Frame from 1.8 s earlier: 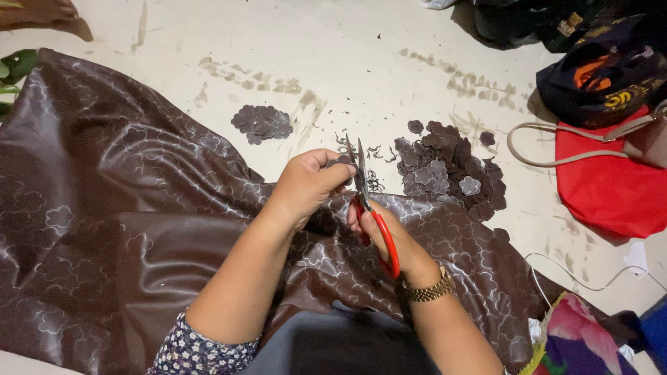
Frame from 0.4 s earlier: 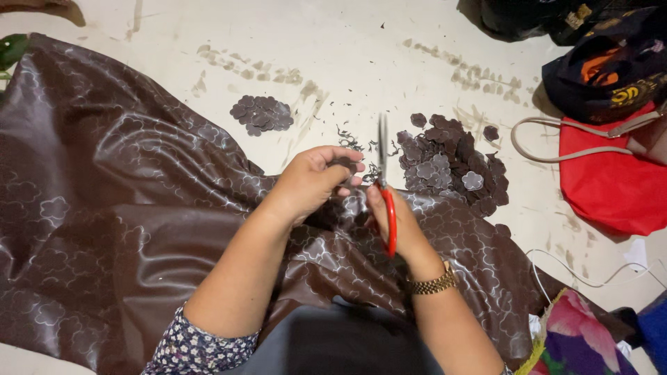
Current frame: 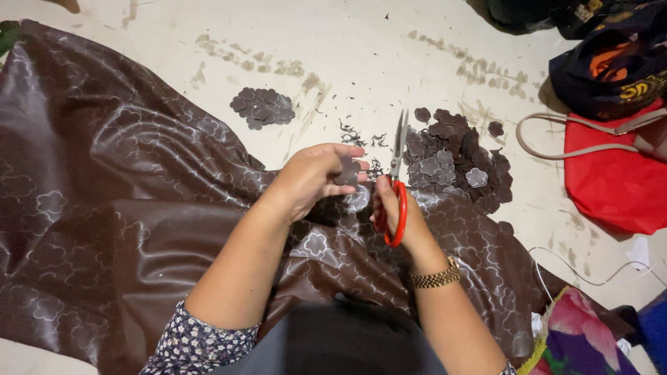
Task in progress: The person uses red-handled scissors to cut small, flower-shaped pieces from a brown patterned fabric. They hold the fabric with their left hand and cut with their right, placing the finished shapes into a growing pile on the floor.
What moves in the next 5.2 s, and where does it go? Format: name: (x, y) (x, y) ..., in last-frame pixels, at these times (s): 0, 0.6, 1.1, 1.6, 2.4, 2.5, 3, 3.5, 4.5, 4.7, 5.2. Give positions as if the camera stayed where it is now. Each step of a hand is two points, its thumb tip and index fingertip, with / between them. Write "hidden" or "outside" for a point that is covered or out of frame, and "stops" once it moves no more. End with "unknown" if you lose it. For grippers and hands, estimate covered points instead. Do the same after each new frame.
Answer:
red-handled scissors: (395, 179) (395, 185) (351, 207) (348, 207) (347, 206) (345, 205) (463, 160) (473, 180) (455, 175) (446, 178) (420, 164)
brown flower-shaped cutout: hidden hidden hidden hidden hidden hidden hidden hidden (398, 156) (376, 170) (371, 178)
left hand: (336, 164)/(360, 154) (270, 83)/(251, 79) (177, 141)/(129, 112) (166, 153)/(162, 125) (338, 208)/(336, 204) (336, 205)/(336, 202) (371, 184)/(368, 178) (426, 168)/(441, 155) (397, 158)/(406, 152) (381, 173)/(384, 164) (348, 183)/(354, 165)
right hand: (384, 179)/(376, 201) (378, 176)/(378, 197) (340, 220)/(348, 212) (340, 219)/(353, 216) (337, 229)/(353, 207) (339, 224)/(354, 209) (457, 168)/(445, 163) (486, 188)/(450, 187) (465, 174)/(435, 182) (439, 174)/(427, 187) (382, 179)/(394, 176)

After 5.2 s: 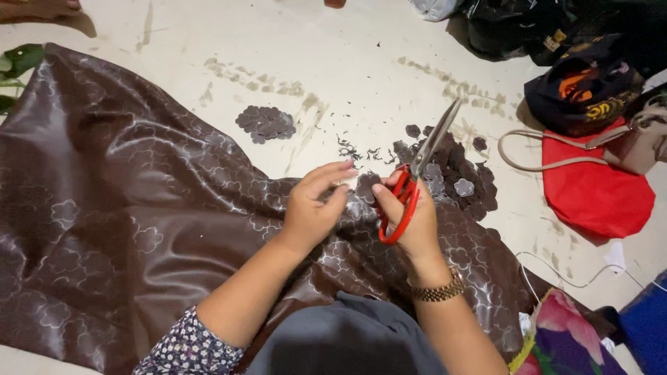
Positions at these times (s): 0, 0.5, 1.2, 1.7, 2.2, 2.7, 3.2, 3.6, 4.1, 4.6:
red-handled scissors: (413, 174) (387, 198) (421, 195) (368, 212) (363, 218) (365, 219) (364, 217) stops
brown flower-shaped cutout: (368, 187) (350, 177) (366, 196) (350, 173) (345, 172) (348, 172) (345, 171) (338, 173) stops
left hand: (348, 192)/(353, 175) (340, 182)/(338, 177) (350, 194)/(356, 181) (345, 179)/(341, 176) (343, 176)/(338, 177) (345, 177)/(339, 179) (343, 175)/(338, 176) (338, 177)/(331, 177) (337, 176)/(331, 175) (342, 182)/(334, 178)
right hand: (378, 189)/(389, 186) (367, 205)/(368, 207) (379, 203)/(388, 197) (348, 228)/(348, 205) (350, 227)/(342, 224) (359, 223)/(347, 229) (360, 222)/(351, 235) stops

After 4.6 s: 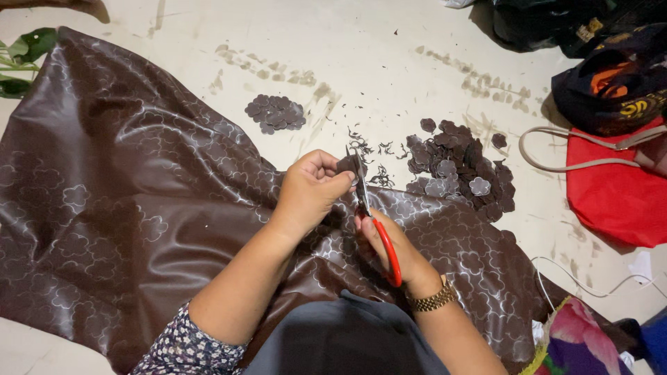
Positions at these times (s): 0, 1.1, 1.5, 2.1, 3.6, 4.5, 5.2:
red-handled scissors: (368, 214) (369, 212) (373, 212) (373, 211) (380, 213) (380, 210) (380, 206)
brown flower-shaped cutout: (348, 168) (351, 170) (357, 172) (357, 170) (368, 185) (367, 178) (365, 176)
left hand: (351, 176)/(343, 172) (353, 177)/(346, 175) (357, 174)/(351, 176) (358, 173)/(353, 169) (369, 185)/(367, 189) (368, 179)/(364, 184) (364, 176)/(362, 182)
right hand: (363, 218)/(356, 231) (363, 219)/(355, 226) (366, 219)/(358, 227) (365, 222)/(359, 228) (379, 226)/(356, 204) (378, 217)/(364, 223) (375, 210)/(362, 221)

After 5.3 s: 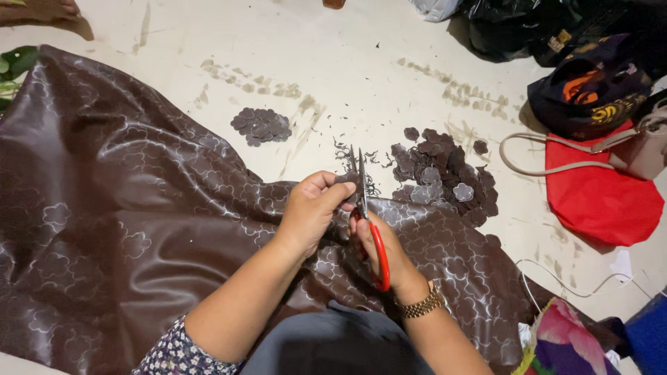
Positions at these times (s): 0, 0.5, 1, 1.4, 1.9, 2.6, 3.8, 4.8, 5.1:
brown flower-shaped cutout: (348, 186) (343, 185) (344, 183) (349, 180) (341, 181) (335, 178) stops
right hand: (361, 221)/(347, 226) (358, 219)/(349, 234) (360, 221)/(354, 235) (363, 219)/(359, 233) (360, 220)/(359, 236) (358, 222)/(350, 231) (356, 222)/(357, 236) stops

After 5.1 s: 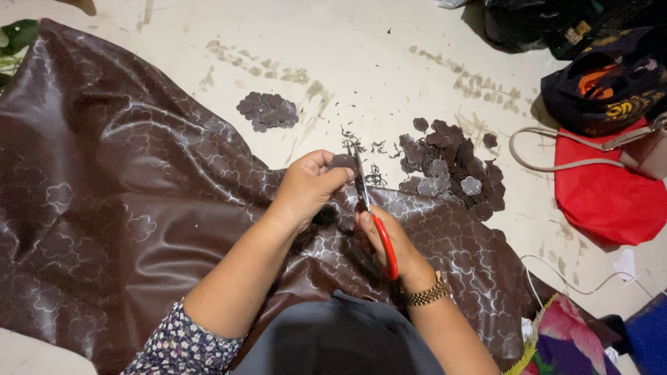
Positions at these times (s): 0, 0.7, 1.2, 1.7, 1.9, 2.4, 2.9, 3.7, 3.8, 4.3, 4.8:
brown flower-shaped cutout: (343, 167) (348, 166) (346, 165) (341, 165) (340, 168) (341, 169) (343, 173) (348, 173) (349, 174) (356, 179) (356, 181)
left hand: (350, 172)/(348, 169) (352, 173)/(344, 156) (348, 172)/(338, 154) (345, 173)/(333, 151) (344, 177)/(333, 154) (344, 176)/(332, 154) (346, 182)/(333, 158) (351, 179)/(345, 169) (352, 180)/(345, 174) (357, 185)/(353, 186) (356, 182)/(356, 189)
right hand: (362, 212)/(358, 228) (364, 216)/(359, 229) (364, 214)/(358, 228) (361, 218)/(356, 231) (359, 222)/(354, 232) (361, 220)/(355, 231) (357, 225)/(353, 234) (363, 223)/(351, 229) (364, 223)/(352, 230) (366, 221)/(349, 216) (371, 221)/(351, 221)

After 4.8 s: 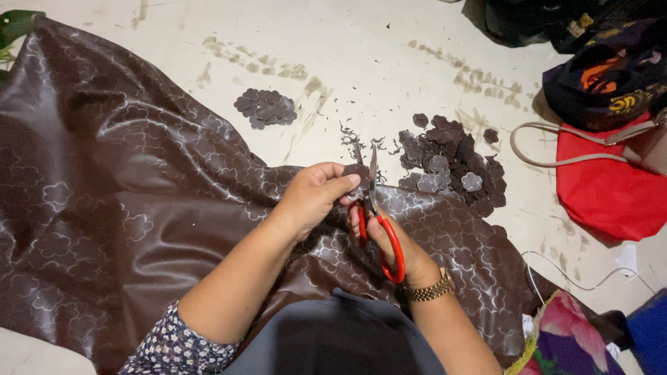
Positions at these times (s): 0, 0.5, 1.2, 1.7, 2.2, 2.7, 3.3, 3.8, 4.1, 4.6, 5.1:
brown flower-shaped cutout: (355, 178) (351, 177) (355, 174) (353, 173) (349, 173) (347, 173) (340, 173) (333, 168) (331, 166) (330, 160) (335, 167)
left hand: (356, 179)/(356, 186) (351, 178)/(348, 188) (355, 175)/(353, 181) (354, 173)/(351, 179) (347, 171)/(344, 177) (345, 171)/(342, 177) (337, 169)/(333, 174) (329, 163)/(327, 170) (327, 162)/(327, 169) (336, 162)/(337, 164) (340, 168)/(343, 174)
right hand: (370, 218)/(350, 219) (367, 222)/(353, 228) (366, 208)/(358, 220) (367, 208)/(361, 222) (365, 208)/(361, 226) (362, 211)/(362, 228) (357, 211)/(357, 227) (352, 214)/(357, 227) (351, 214)/(355, 227) (353, 210)/(357, 230) (357, 212)/(353, 228)

